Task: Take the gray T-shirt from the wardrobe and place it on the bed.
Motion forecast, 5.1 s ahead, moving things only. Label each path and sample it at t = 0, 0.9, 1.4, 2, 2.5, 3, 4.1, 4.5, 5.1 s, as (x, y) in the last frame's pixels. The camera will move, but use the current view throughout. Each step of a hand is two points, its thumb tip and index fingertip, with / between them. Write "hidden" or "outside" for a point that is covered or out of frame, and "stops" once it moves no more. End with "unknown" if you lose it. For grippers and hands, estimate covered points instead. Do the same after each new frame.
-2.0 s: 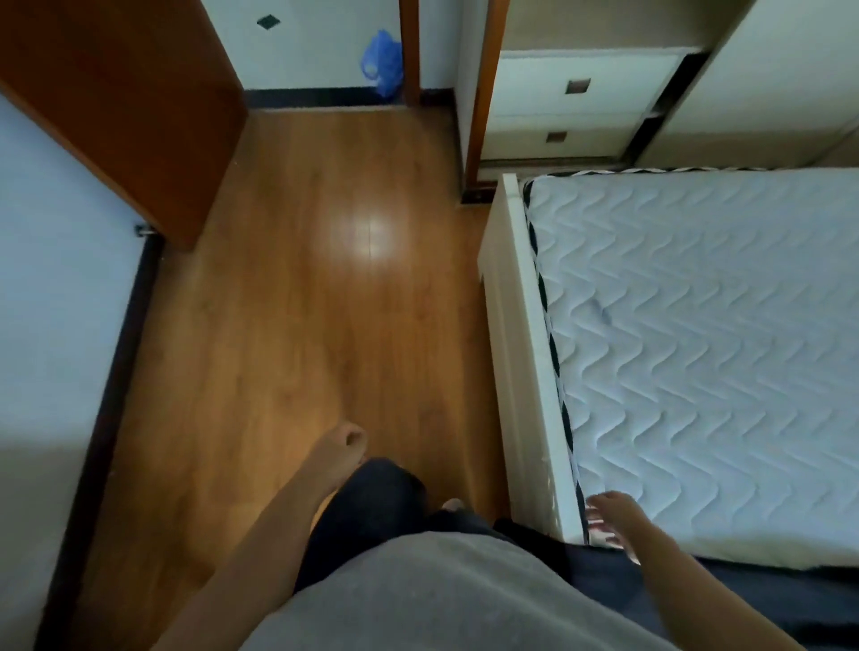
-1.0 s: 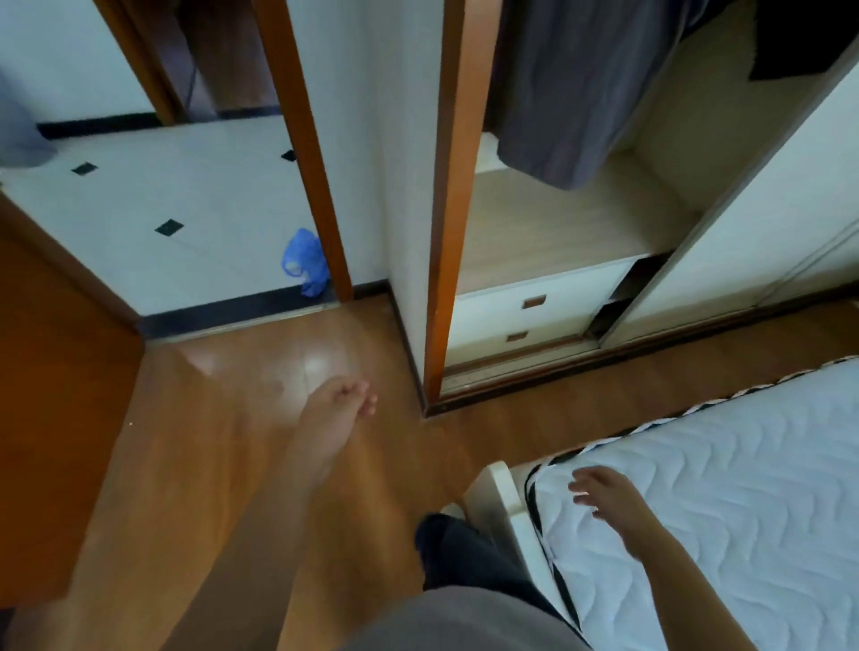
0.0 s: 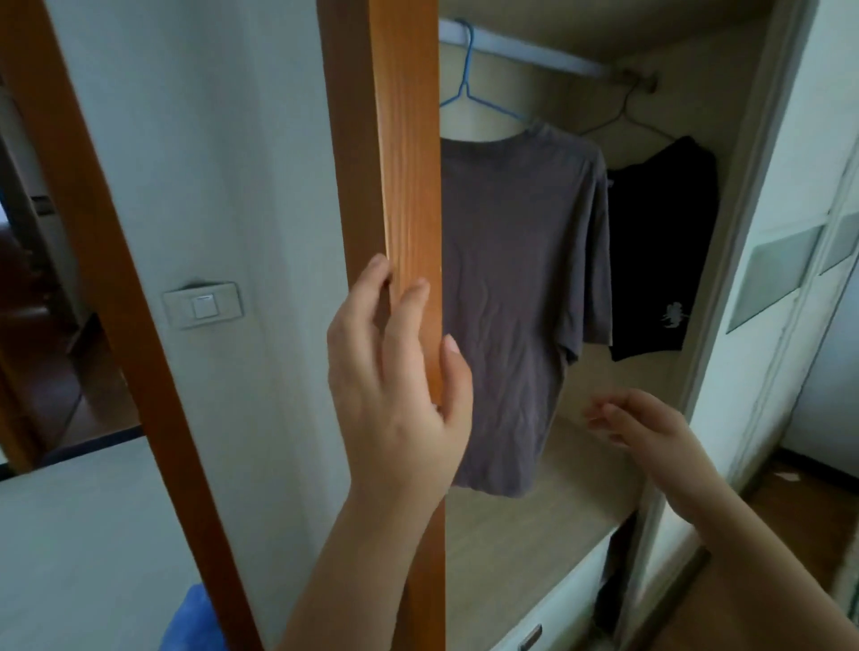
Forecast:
gray T-shirt on blue hanger: (510, 295) (501, 276) (478, 268) (516, 312) (628, 424) (732, 546) hidden hidden hidden
left hand: (438, 328)/(417, 280) (501, 224)/(490, 208) (478, 234)/(485, 212) (499, 244)/(478, 236) (558, 318)/(534, 290) (608, 417)/(595, 397) unknown
right hand: (600, 409)/(589, 406) (556, 149)/(562, 123) (543, 126)/(540, 136) (601, 166)/(610, 166) (725, 316)/(741, 305) outside unknown

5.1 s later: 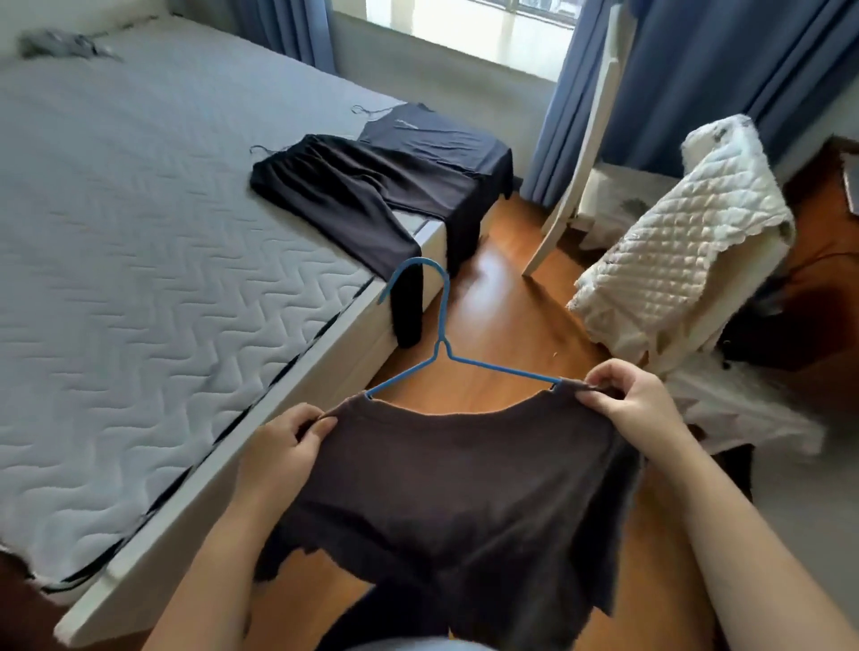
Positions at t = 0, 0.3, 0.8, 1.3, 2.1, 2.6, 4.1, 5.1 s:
gray T-shirt on blue hanger: (456, 510) (406, 401) (347, 308) (307, 296) (288, 312) (290, 313) (228, 273) (228, 273)
left hand: (331, 415)/(334, 429) (290, 302)/(293, 311) (248, 236)/(245, 246) (170, 211)/(170, 224) (135, 232)/(135, 245) (146, 252)/(147, 261) (283, 323)/(287, 317) outside
right hand: (574, 394)/(583, 391) (485, 268)/(490, 258) (392, 167)/(396, 162) (307, 140)/(315, 136) (255, 168)/(261, 174) (246, 190)/(253, 193) (351, 234)/(349, 232) (286, 375)/(287, 380)

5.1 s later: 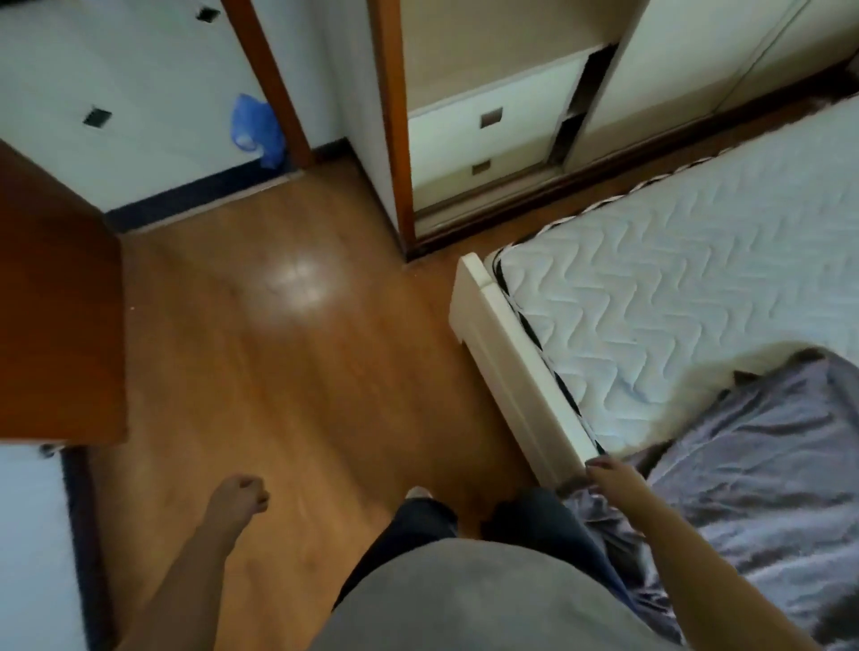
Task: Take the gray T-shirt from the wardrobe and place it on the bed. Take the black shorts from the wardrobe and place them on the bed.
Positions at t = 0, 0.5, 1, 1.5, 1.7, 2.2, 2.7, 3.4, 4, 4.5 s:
left hand: (261, 482)/(261, 489) (332, 306)/(336, 315) (425, 10)/(430, 15) outside outside outside outside outside outside outside
right hand: (587, 477)/(580, 474) (555, 303)/(548, 305) (562, 109)/(557, 112) (640, 75)/(635, 79) (640, 7)/(636, 9) outside outside outside outside outside

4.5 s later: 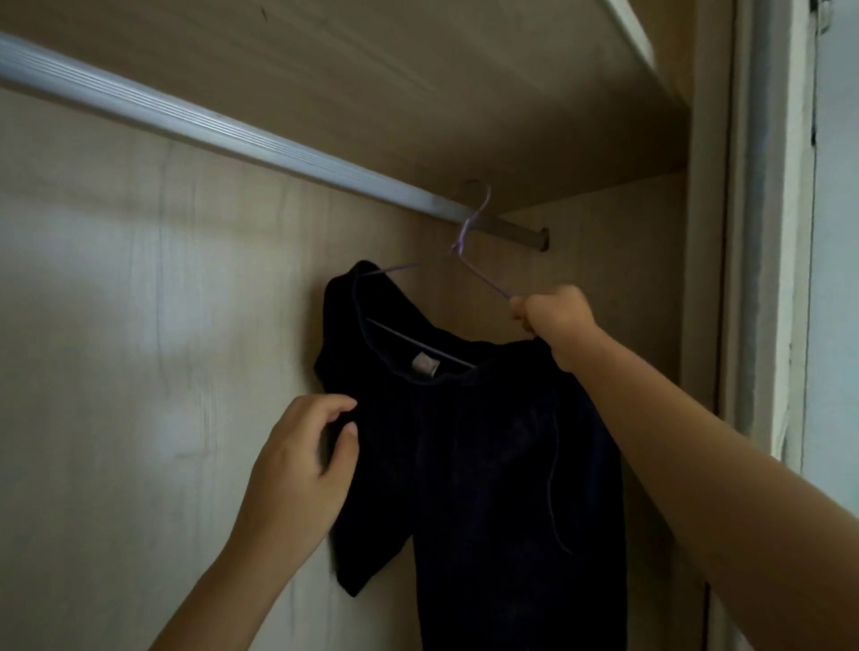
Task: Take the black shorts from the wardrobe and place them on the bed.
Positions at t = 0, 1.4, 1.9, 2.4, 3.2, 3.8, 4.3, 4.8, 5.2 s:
left hand: (351, 422)/(364, 400) outside unknown

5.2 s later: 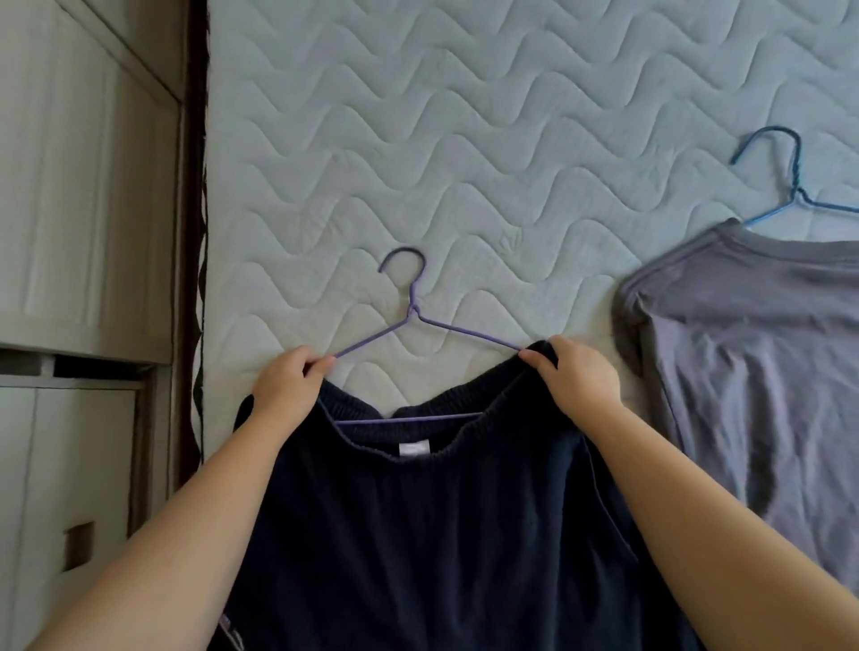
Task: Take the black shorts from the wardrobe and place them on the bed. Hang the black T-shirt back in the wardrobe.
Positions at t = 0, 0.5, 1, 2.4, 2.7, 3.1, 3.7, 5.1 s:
black shorts on purple hanger: (436, 557) (434, 644) outside stops
left hand: (328, 354)/(323, 366) (316, 447)/(315, 432) outside unknown
right hand: (525, 345)/(556, 366) (597, 456)/(607, 413) outside unknown

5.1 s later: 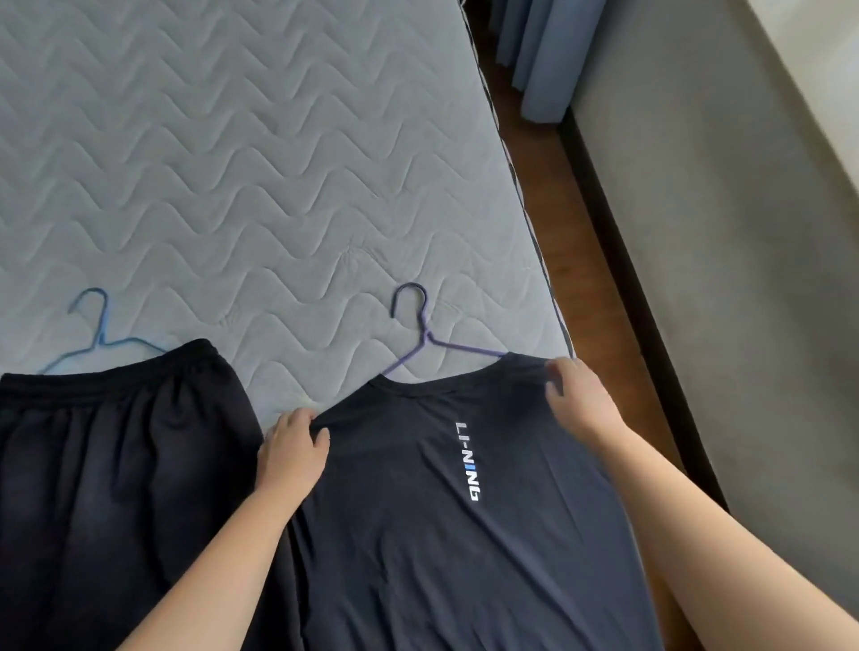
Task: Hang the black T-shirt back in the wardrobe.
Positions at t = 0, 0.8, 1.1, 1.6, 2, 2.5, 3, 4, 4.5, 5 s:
black Li-Ning T-shirt on purple hanger: (470, 523) (502, 613) outside outside hidden hidden hidden hidden hidden hidden
left hand: (320, 427)/(310, 412) (386, 512)/(381, 514) outside outside unknown
right hand: (554, 380)/(548, 363) (667, 484)/(676, 488) outside outside unknown

